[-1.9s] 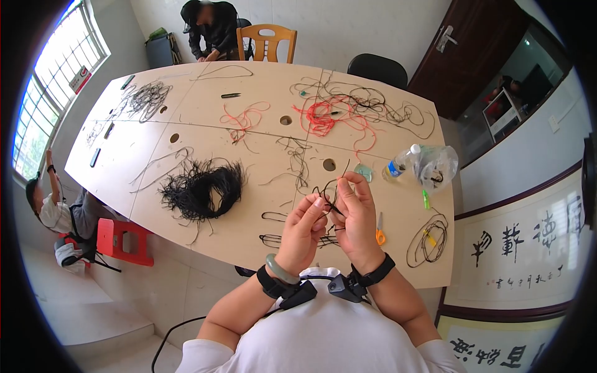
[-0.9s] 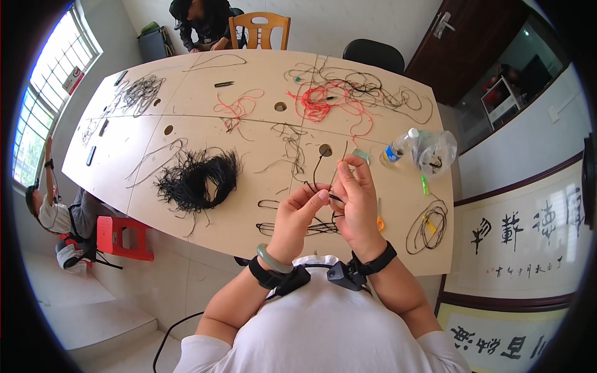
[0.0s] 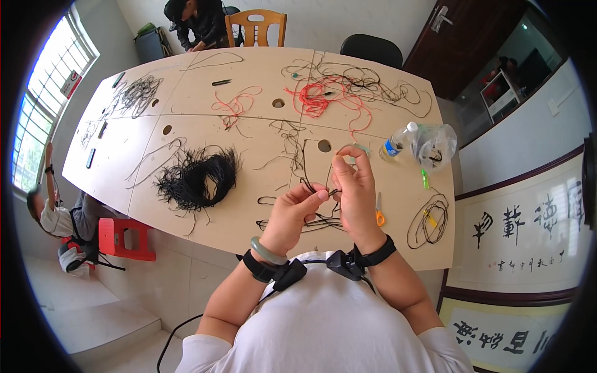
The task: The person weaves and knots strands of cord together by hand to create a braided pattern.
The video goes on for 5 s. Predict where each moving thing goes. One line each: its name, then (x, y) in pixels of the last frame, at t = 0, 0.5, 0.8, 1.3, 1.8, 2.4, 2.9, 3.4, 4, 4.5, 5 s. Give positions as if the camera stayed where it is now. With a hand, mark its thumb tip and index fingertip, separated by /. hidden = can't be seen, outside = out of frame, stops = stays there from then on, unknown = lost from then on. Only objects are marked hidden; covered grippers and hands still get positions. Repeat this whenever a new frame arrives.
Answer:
black braided cord with knotted strands: (326, 192) (302, 168) (299, 166) (300, 168) (310, 173) (324, 185) (327, 183) (325, 183) (331, 181) (318, 177) (321, 167)
left hand: (322, 192)/(324, 191) (297, 169)/(299, 165) (293, 168)/(294, 164) (297, 168)/(295, 162) (311, 171)/(313, 170) (325, 187)/(322, 180) (314, 181)/(323, 181) (319, 185)/(322, 190) (322, 184)/(328, 188) (312, 177)/(318, 179) (320, 173)/(320, 176)
right hand: (339, 159)/(338, 157) (303, 184)/(307, 179) (307, 191)/(312, 191) (314, 210)/(317, 210) (322, 206)/(326, 207) (334, 181)/(331, 186) (338, 169)/(335, 174) (332, 171)/(332, 175) (347, 166)/(345, 167) (322, 185)/(330, 176) (341, 165)/(336, 155)

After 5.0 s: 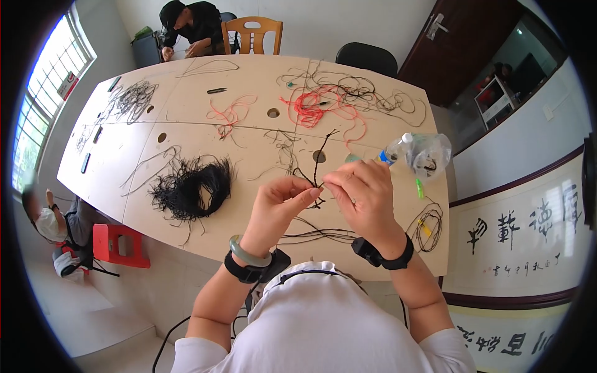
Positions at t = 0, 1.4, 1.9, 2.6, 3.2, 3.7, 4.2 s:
black braided cord with knotted strands: (317, 186) (318, 159) (306, 114) (319, 133) (341, 163) (340, 180) (334, 179)
left hand: (316, 191)/(316, 194) (314, 155)/(316, 159) (295, 104)/(300, 110) (302, 123)/(307, 126) (335, 161)/(341, 163) (337, 184)/(337, 181) (334, 187)/(330, 185)
right hand: (337, 183)/(332, 174) (336, 151)/(339, 150) (358, 141)/(360, 139) (323, 175)/(328, 170) (350, 167)/(354, 165) (352, 185)/(353, 179) (359, 184)/(360, 178)

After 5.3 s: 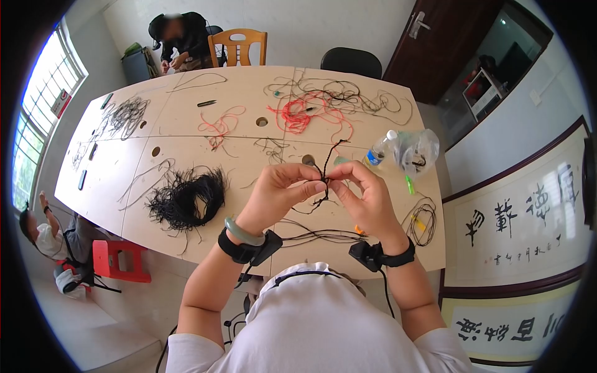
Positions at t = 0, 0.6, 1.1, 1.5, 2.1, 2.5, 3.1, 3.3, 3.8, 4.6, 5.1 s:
black braided cord with knotted strands: (325, 179) (330, 187) (331, 192) (334, 186) (330, 183) (312, 193) (302, 192) (304, 194) (317, 199) (312, 197) (304, 191)
left hand: (321, 184)/(321, 183) (326, 196)/(319, 188) (325, 199)/(316, 190) (322, 195)/(324, 192) (297, 173)/(308, 182) (285, 172)/(295, 179) (269, 170)/(277, 177) (267, 170)/(276, 179) (310, 205)/(320, 207) (307, 201)/(315, 203) (299, 195)/(305, 195)
right hand: (335, 182)/(336, 173) (338, 189)/(337, 184) (334, 196)/(335, 193) (341, 188)/(335, 186) (336, 185)/(333, 185) (326, 200)/(327, 198) (323, 211)/(319, 210) (329, 213)/(326, 210) (337, 199)/(334, 199) (318, 189)/(315, 190) (317, 191)/(319, 192)

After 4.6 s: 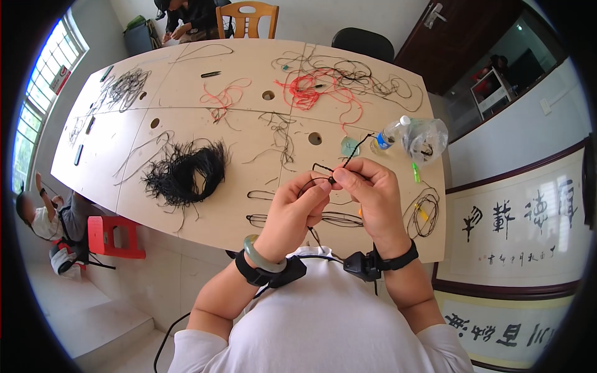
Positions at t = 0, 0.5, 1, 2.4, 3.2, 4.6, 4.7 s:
black braided cord with knotted strands: (332, 180) (323, 172) (323, 168) (324, 172) (324, 168) (321, 164) (319, 161)
left hand: (325, 184)/(334, 186) (316, 176)/(323, 177) (314, 172)/(327, 171) (309, 157)/(315, 161) (320, 170)/(322, 171) (319, 169)/(314, 172) (317, 167)/(310, 167)
right hand: (340, 171)/(335, 172) (339, 173)/(339, 174) (341, 182)/(343, 185) (341, 188)/(342, 188) (337, 186)/(338, 187) (348, 180)/(350, 180) (339, 187)/(342, 186)

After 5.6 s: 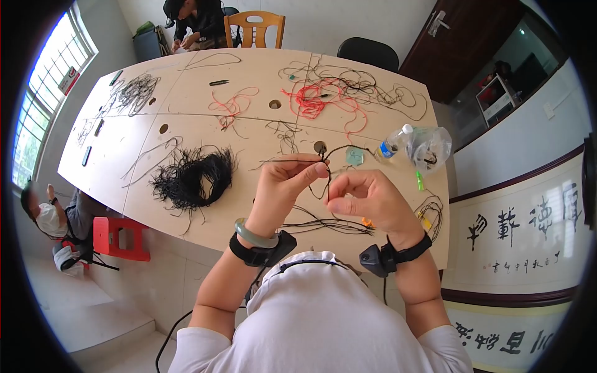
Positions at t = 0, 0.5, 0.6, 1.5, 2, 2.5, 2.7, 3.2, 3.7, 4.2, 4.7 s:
black braided cord with knotted strands: (323, 161) (328, 166) (330, 168) (337, 178) (322, 164) (318, 166) (319, 166) (318, 163) (307, 167) (314, 177) (318, 172)
left hand: (321, 167)/(325, 164) (320, 167)/(327, 167) (322, 168)/(328, 170) (327, 189)/(331, 177) (317, 169)/(318, 163) (315, 173)/(314, 166) (316, 172)/(315, 165) (315, 172)/(314, 165) (300, 172)/(301, 166) (307, 180)/(308, 177) (314, 177)/(314, 173)
right hand: (334, 204)/(332, 203) (341, 172)/(345, 170) (343, 170)/(346, 167) (343, 183)/(336, 180) (338, 185)/(335, 169) (345, 170)/(349, 171) (341, 177)/(344, 171) (336, 180)/(335, 175) (333, 192)/(325, 190) (336, 181)/(333, 179) (324, 180)/(329, 171)

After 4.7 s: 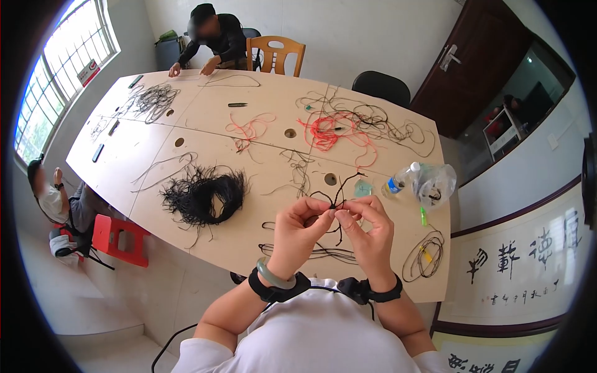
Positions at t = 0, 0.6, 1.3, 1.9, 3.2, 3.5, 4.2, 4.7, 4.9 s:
black braided cord with knotted strands: (334, 207) (336, 202) (342, 219) (344, 221) (347, 213) (342, 215) stops
left hand: (330, 211)/(331, 208) (333, 206)/(333, 206) (333, 217)/(338, 220) (338, 223)/(345, 221) (337, 220)/(344, 222) (335, 216)/(341, 217) (336, 223)/(338, 223) (334, 219)/(337, 220) (331, 220)/(337, 219)
right hand: (339, 215)/(344, 207) (351, 199)/(350, 198) (352, 205)/(348, 204) (349, 205)/(345, 203) (367, 191)/(367, 192) (361, 200)/(361, 197) (359, 197)/(357, 195) (354, 201)/(352, 198) (360, 199)/(358, 197)

